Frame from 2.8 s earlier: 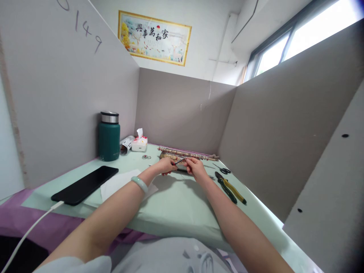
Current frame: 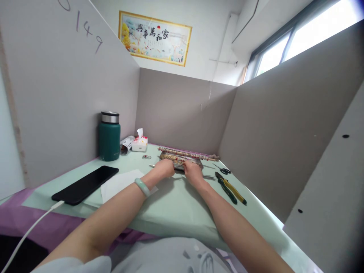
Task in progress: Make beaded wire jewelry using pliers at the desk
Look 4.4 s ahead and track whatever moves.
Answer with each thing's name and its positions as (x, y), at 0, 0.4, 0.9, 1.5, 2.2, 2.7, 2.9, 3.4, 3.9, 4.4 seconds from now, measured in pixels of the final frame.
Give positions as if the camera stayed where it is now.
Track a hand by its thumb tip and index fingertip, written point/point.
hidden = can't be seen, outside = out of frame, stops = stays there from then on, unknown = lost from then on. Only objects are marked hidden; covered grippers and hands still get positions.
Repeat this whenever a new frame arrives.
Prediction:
right hand: (185, 166)/(183, 168) (186, 164)/(183, 166) (186, 162)/(185, 160) (186, 163)/(186, 160) (186, 163)/(186, 161) (186, 164)/(185, 162) (186, 165)/(184, 164) (186, 167)/(183, 165) (186, 164)/(183, 162) (186, 162)/(185, 159)

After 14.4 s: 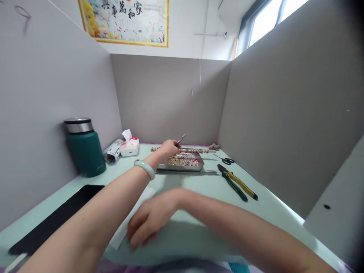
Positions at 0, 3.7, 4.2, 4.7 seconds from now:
small dark-handled jewelry pliers: (179, 142) (173, 172) (173, 171) (178, 162)

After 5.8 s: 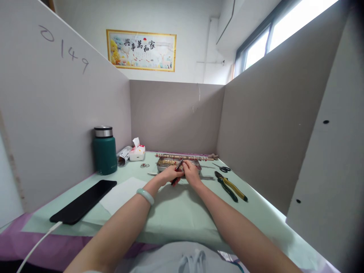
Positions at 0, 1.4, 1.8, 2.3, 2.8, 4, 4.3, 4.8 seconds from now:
left hand: (185, 174)/(180, 177) (177, 171)/(176, 172) (179, 172)/(178, 173) (179, 172)/(178, 174) (180, 174)/(177, 175) (180, 174)/(176, 177) (182, 172)/(179, 174) (178, 173)/(176, 175)

